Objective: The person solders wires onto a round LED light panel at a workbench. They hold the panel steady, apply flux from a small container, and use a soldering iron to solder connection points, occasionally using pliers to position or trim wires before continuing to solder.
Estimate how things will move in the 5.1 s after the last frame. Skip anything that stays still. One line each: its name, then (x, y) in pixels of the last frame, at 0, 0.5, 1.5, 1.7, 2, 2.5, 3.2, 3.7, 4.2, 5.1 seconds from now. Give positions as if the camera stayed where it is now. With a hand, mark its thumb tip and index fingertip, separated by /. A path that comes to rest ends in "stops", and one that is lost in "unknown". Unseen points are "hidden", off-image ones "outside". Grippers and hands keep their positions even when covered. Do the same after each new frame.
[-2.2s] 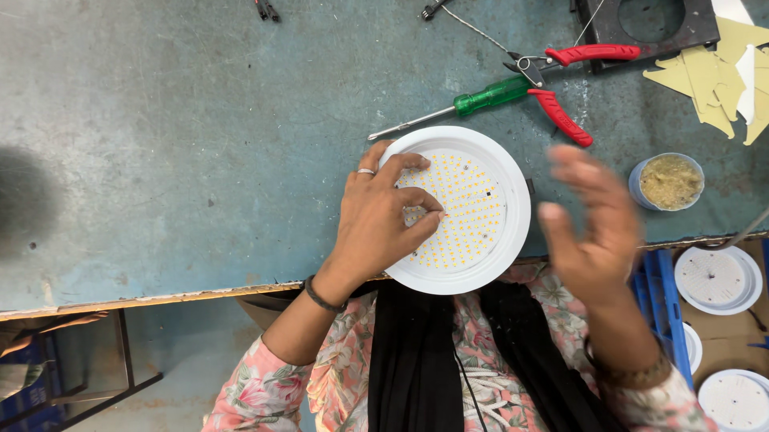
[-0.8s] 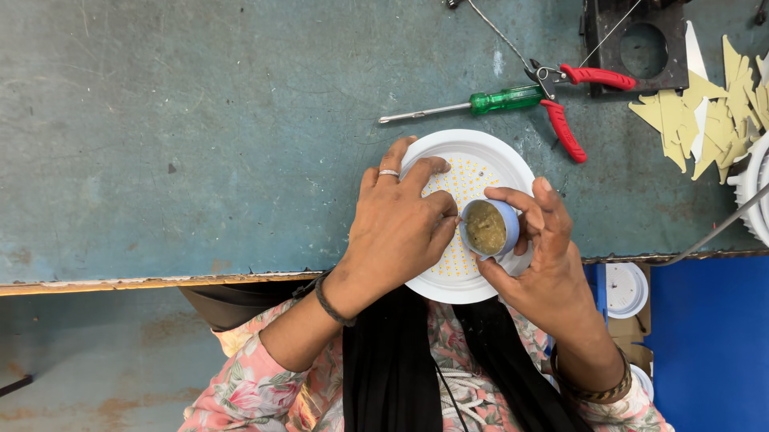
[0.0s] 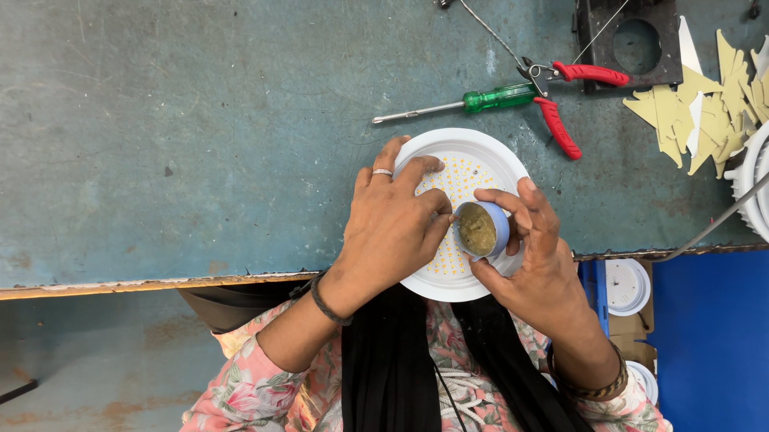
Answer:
round white LED light panel: (457, 215) (454, 215) (460, 203) stops
small blue flux container: (481, 229) (616, 202) (614, 190) stops
left hand: (446, 219)/(440, 209) (441, 220)/(435, 214) (445, 210)/(440, 204) stops
right hand: (469, 257)/(529, 178) (584, 230)/(719, 196) (525, 300)/(521, 281) (440, 272)/(433, 250) (387, 238)/(381, 198) (389, 236)/(379, 202) (418, 245)/(406, 225) (425, 252)/(410, 226) (433, 262)/(414, 229) (435, 271)/(416, 235)

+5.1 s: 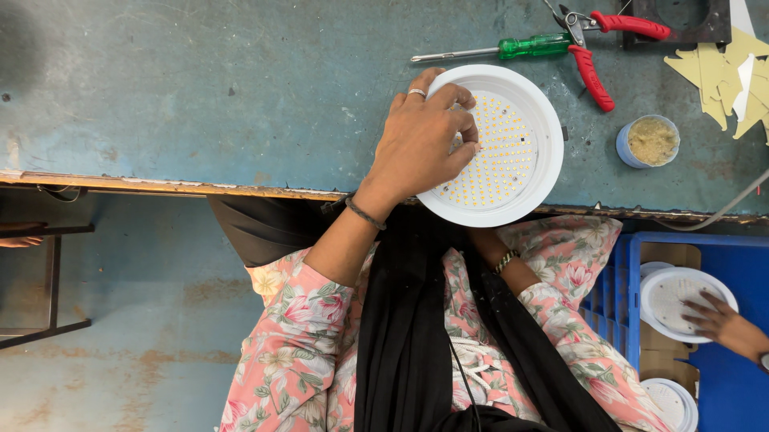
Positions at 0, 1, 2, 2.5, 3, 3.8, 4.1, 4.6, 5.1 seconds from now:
blue-handled soldering iron: hidden hidden hidden outside outside (657, 173) (654, 171) (660, 162) (660, 165)
right hand: (459, 241)/(443, 203) (448, 228)/(444, 207) (715, 186)/(716, 159) outside outside (632, 160)/(667, 156) (626, 156)/(642, 158) (641, 148)/(674, 143) (625, 157)/(645, 159)

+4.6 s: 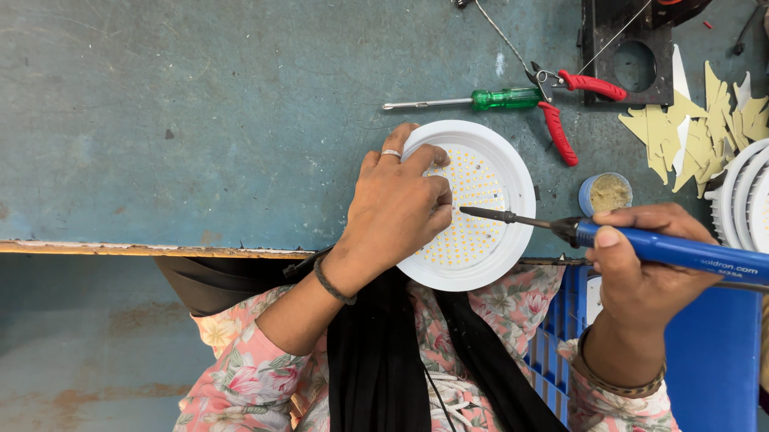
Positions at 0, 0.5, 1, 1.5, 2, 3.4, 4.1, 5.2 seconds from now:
blue-handled soldering iron: (619, 239) (617, 236) (705, 230) (695, 192) (712, 231) (669, 301) (664, 275) (608, 238)
thin silver solder wire: (501, 34) (501, 34) (501, 34) (501, 34) (503, 48) (551, 137) (559, 129) (559, 129)
left hand: (440, 210)/(437, 207) (442, 209)/(439, 206) (440, 209)/(432, 202) (430, 209)/(425, 203) (496, 67)/(505, 41) (518, 167)/(525, 169) (438, 224)/(449, 211) (436, 208)/(438, 191)
right hand: (603, 224)/(631, 220) (587, 226)/(603, 227) (730, 225)/(751, 230) (688, 171)/(690, 182) (754, 243)/(758, 237) (675, 290)/(689, 300) (665, 262)/(670, 266) (595, 222)/(619, 225)

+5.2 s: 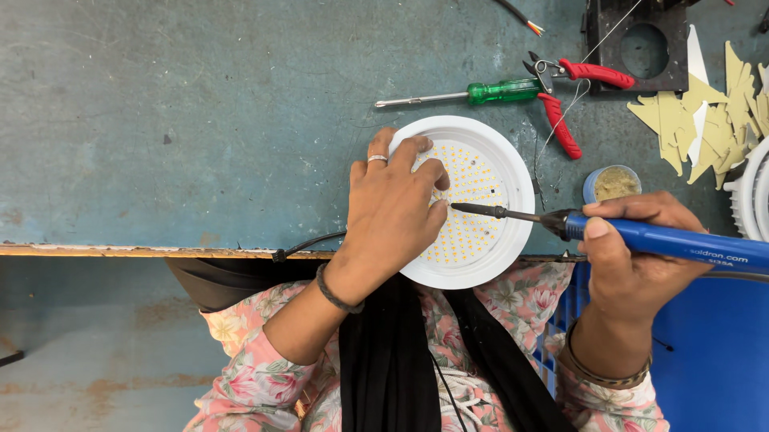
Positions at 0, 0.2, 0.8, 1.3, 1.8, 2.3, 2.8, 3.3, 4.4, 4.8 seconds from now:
round white LED light panel: (451, 202) (453, 201) (453, 199) (451, 201) (448, 207) (443, 200) (444, 203) (440, 204) (434, 204) (434, 205)
blue-handled soldering iron: (613, 232) (610, 227) (626, 223) (555, 193) (534, 166) (544, 161) (531, 162) (527, 163) (521, 166) (520, 167)
left hand: (436, 203)/(437, 186) (434, 202)/(436, 194) (434, 198)/(436, 193) (440, 201)/(439, 170) (427, 226)/(432, 184) (418, 210)/(419, 182) (433, 224)/(432, 183) (424, 217)/(427, 190) (420, 225)/(433, 219) (428, 215)/(426, 208)
right hand: (599, 216)/(625, 218) (591, 213)/(621, 212) (627, 208)/(661, 207) (542, 224)/(559, 192) (507, 220)/(529, 175) (495, 224)/(535, 176) (495, 223)/(524, 176) (491, 221)/(519, 175) (486, 223)/(514, 176) (486, 223)/(513, 178)

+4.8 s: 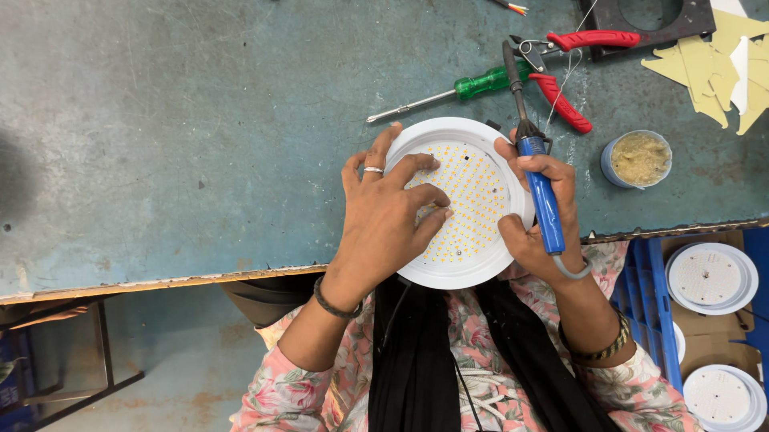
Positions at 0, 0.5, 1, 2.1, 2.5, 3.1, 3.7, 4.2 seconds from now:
round white LED light panel: (452, 203) (453, 203) (467, 213) (474, 211) (477, 211) (475, 212) stops
blue-handled soldering iron: (532, 150) (541, 151) (716, 193) (655, 244) (639, 227) (630, 221) (638, 225) (627, 228)
left hand: (443, 214)/(440, 208) (441, 212)/(437, 206) (451, 219)/(448, 211) (464, 217)/(456, 208) (463, 212)/(457, 206) (463, 214)/(458, 209) (461, 216)/(457, 210) (453, 216)/(453, 211)
right hand: (508, 214)/(525, 163) (510, 215)/(533, 168) (609, 228)/(694, 212) (663, 236)/(688, 223) (606, 208)/(615, 204) (578, 202)/(589, 195) (591, 207)/(602, 202) (561, 209)/(570, 202)

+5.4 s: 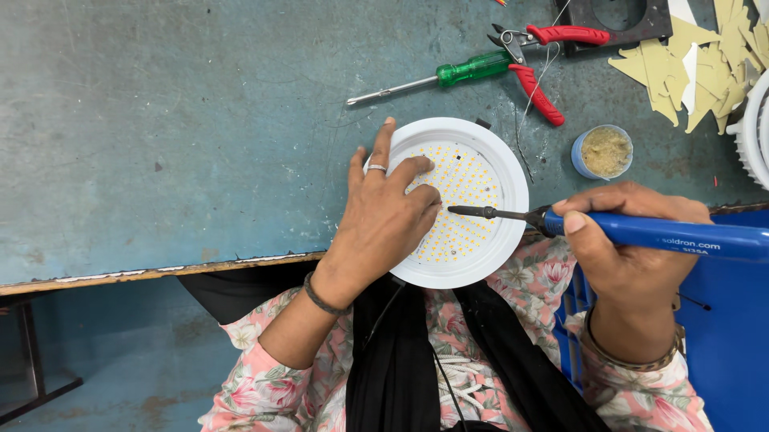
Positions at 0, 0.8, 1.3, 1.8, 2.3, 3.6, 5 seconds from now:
round white LED light panel: (446, 203) (448, 202) (447, 202) (446, 202) (422, 178) (395, 144) (377, 103)
blue-handled soldering iron: (608, 228) (598, 218) (617, 224) (530, 210) (513, 81) (534, 206) (768, 79)
left hand: (435, 210)/(432, 199) (437, 209)/(430, 202) (437, 207)/(433, 200) (437, 206)/(433, 196) (388, 178)/(410, 164) (389, 154)/(378, 134) (374, 107)/(359, 82)
right hand: (570, 210)/(573, 204) (552, 198)/(557, 193) (591, 203)/(592, 202) (489, 255)/(531, 226) (483, 158)/(506, 105) (462, 252)/(523, 236) (755, 118)/outside

